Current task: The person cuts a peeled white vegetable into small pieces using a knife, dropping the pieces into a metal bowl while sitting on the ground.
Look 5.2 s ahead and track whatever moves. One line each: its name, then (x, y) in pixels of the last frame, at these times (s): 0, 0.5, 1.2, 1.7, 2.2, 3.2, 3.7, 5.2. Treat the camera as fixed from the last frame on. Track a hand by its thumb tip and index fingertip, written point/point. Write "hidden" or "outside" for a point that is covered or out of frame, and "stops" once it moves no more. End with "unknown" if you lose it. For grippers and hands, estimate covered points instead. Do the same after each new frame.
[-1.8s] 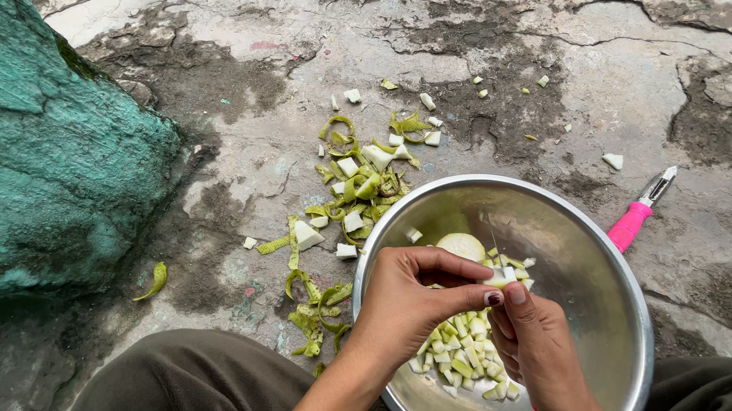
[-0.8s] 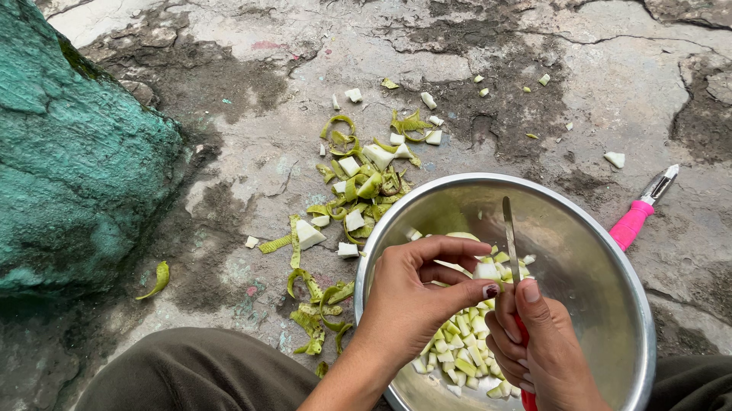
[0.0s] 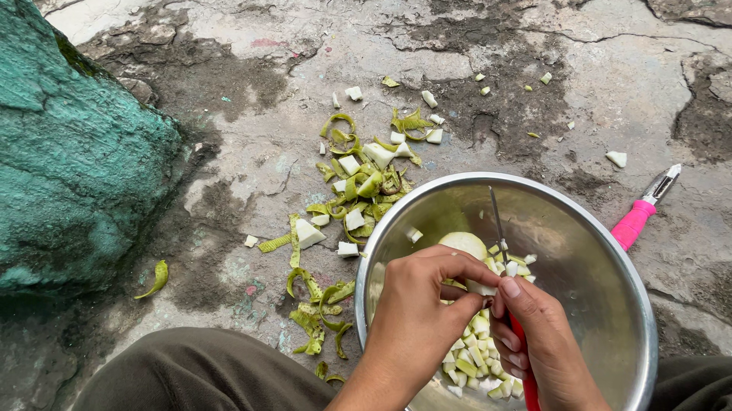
red-handled knife: (511, 299) (528, 295) (515, 306) (527, 291) (522, 283) (423, 167) (512, 268) (525, 287)
small white vegetable piece: (482, 287) (503, 282) (491, 284) (502, 284) (515, 297) (395, 227) (500, 280) (514, 287)
left hand: (482, 293)/(497, 275) (498, 292)/(500, 263) (497, 298)/(492, 266) (500, 292)/(498, 267) (499, 307)/(508, 289) (390, 231)/(393, 219) (482, 289)/(491, 271) (497, 292)/(501, 274)
right hand: (509, 283)/(502, 316) (547, 271)/(508, 294) (522, 277)/(510, 327) (527, 279)/(511, 290) (530, 307)/(493, 300) (389, 170)/(418, 193) (510, 297)/(485, 279) (523, 303)/(518, 336)

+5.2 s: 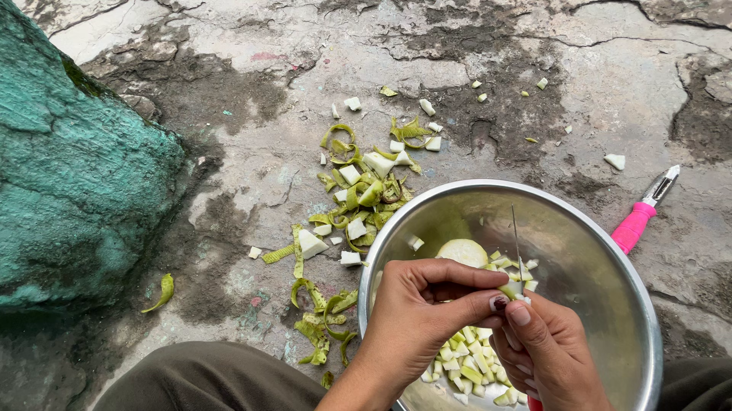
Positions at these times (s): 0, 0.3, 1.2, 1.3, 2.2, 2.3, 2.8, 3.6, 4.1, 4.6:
red-handled knife: (524, 291) (513, 287) (515, 295) (511, 292) (530, 305) (547, 300) (572, 289) (519, 284) (522, 287) (537, 293)
small white vegetable piece: (512, 292) (498, 302) (509, 316) (510, 316) hidden hidden hidden hidden hidden hidden
large peeled gourd chunk: (462, 253) (462, 253) (462, 253) (462, 253) (462, 253) (462, 253) (477, 268) (475, 311) (482, 308) (485, 297)
left hand: (494, 297)/(498, 279) (498, 296)/(499, 292) (487, 304)/(499, 303) (489, 304)/(499, 307) (458, 266)/(460, 257) (452, 262)/(456, 252) (444, 283)/(477, 244) (484, 349)/(476, 274) (517, 357)/(470, 270) (471, 299)/(476, 261)
right hand: (522, 307)/(519, 341) (517, 304)/(516, 339) (505, 333)/(497, 301) (512, 325)/(496, 310) (534, 273)/(528, 329) (547, 271)/(547, 324) (585, 261)/(566, 293) (506, 300)/(500, 299) (521, 291)/(500, 287) (554, 287)/(519, 285)

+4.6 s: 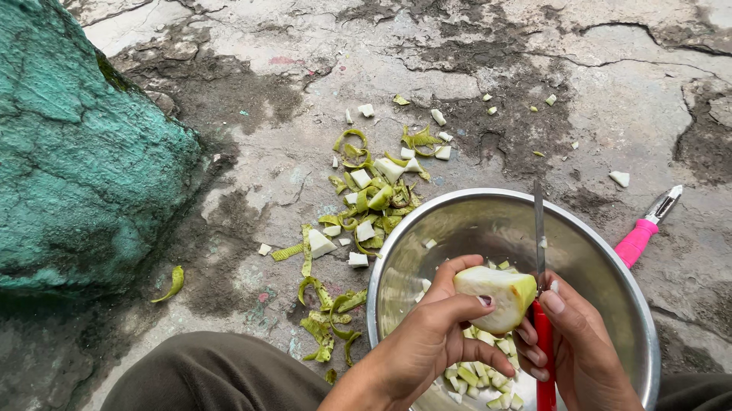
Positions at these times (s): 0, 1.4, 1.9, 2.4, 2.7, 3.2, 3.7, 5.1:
red-handled knife: (542, 299) (482, 307) (477, 280) (506, 312) (503, 329) (572, 307) (553, 304) (535, 299)
large peeled gourd chunk: (495, 298) (486, 320) (474, 310) (489, 292) (479, 282) hidden hidden (433, 264)
left hand: (482, 298)/(486, 263) (454, 274)/(485, 313) (439, 264)/(454, 292) (476, 287)/(468, 275) (468, 277)/(460, 269) (440, 294)/(450, 273) (465, 292)/(480, 281) (487, 296)/(492, 287)
right hand: (559, 293)/(524, 291) (472, 363)/(501, 312) (470, 353)/(475, 306) (528, 306)/(491, 347) (512, 297)/(514, 366) (591, 273)/(577, 324) (576, 281)/(523, 295) (524, 334)/(520, 304)

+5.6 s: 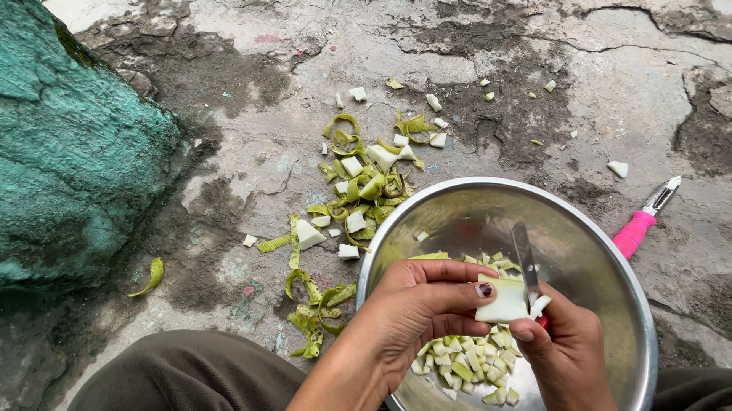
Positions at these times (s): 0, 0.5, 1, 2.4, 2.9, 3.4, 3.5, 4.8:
red-handled knife: (533, 297) (514, 290) (512, 281) (510, 278) (508, 288) (490, 281) (517, 291) (552, 281)
peeled gourd slab: (502, 299) (507, 305) (510, 306) (525, 309) (532, 315) (509, 305) (497, 287) (489, 286)
left hand: (483, 291)/(491, 280) (486, 293)/(491, 284) (487, 296)/(495, 287) (489, 294)/(495, 288) (489, 295)/(495, 288) (479, 284)/(484, 280) (473, 272)/(482, 267) (485, 286)/(486, 269)
right hand: (521, 316)/(505, 297) (516, 330)/(502, 304) (524, 335)/(500, 295) (493, 328)/(492, 297) (502, 325)/(495, 315) (500, 327)/(487, 313) (533, 309)/(496, 291) (531, 287)/(533, 281)

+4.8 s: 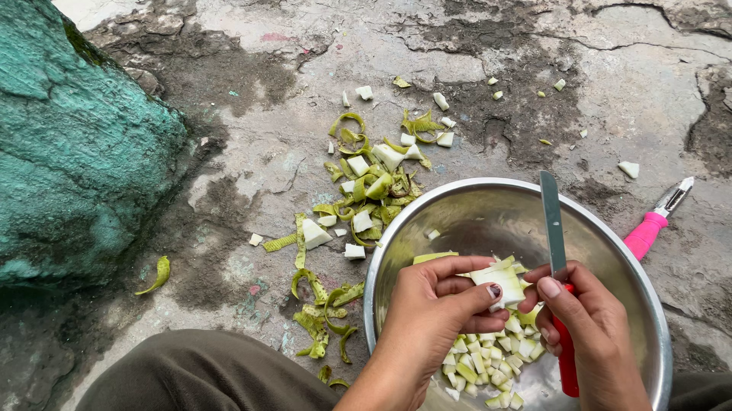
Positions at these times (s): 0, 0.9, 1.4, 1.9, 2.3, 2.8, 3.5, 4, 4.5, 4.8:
red-handled knife: (560, 282) (527, 306) (501, 298) (524, 290) (532, 294) (530, 288) (503, 301) (520, 283) (508, 288) (505, 282)
peeled gourd slab: (498, 285) (506, 321) (502, 316) (501, 299) (514, 308) (511, 303) (495, 317) (493, 293) (508, 307) (502, 289)
left hand: (494, 286)/(494, 269) (499, 309)/(504, 308) (494, 297)/(504, 293) (487, 300)/(497, 283) (492, 300)/(502, 280) (497, 299)/(497, 285) (482, 301)/(492, 294) (485, 288)/(493, 275) (489, 299)/(495, 287) (489, 289)/(493, 276)
right hand: (539, 287)/(540, 282) (497, 346)/(517, 290) (493, 324)/(497, 302) (516, 313)/(520, 294) (489, 331)/(532, 276) (501, 324)/(522, 281) (490, 323)/(507, 290) (522, 296)/(512, 294) (492, 327)/(510, 282) (512, 306)/(486, 312)

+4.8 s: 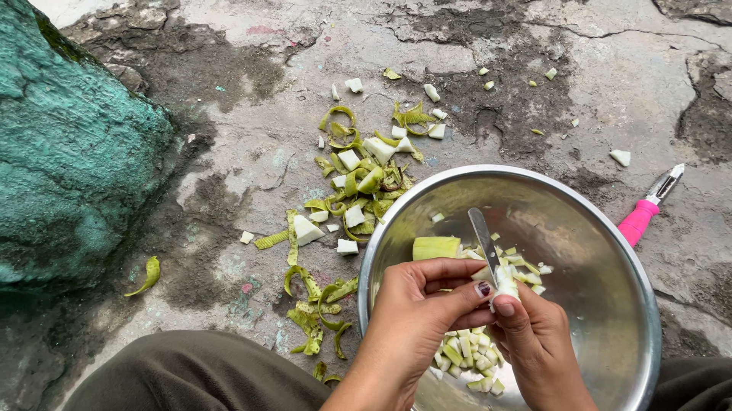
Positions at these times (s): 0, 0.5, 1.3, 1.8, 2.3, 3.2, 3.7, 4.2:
red-handled knife: (498, 274) (513, 300) (514, 290) (512, 295) (508, 304) (562, 278) (548, 286) (531, 282)
large peeled gourd chunk: (436, 248) (436, 248) (436, 248) (436, 248) (436, 248) (461, 245) (479, 261) (479, 254)
peeled gourd slab: (494, 282) (469, 276) (495, 277) (495, 279) (503, 280) hidden hidden hidden
left hand: (481, 282)/(485, 269) (466, 280)/(474, 262) (493, 284)/(491, 273) (494, 278)/(494, 270) (498, 285)/(500, 278) (432, 292)/(466, 238) (455, 294)/(456, 247) (465, 276)/(466, 218)
right hand: (505, 298)/(480, 305) (522, 278)/(501, 320) (522, 276)/(511, 323) (521, 275)/(507, 321) (517, 271)/(506, 324) (582, 264)/(537, 278) (533, 283)/(522, 288) (521, 286)/(504, 279)

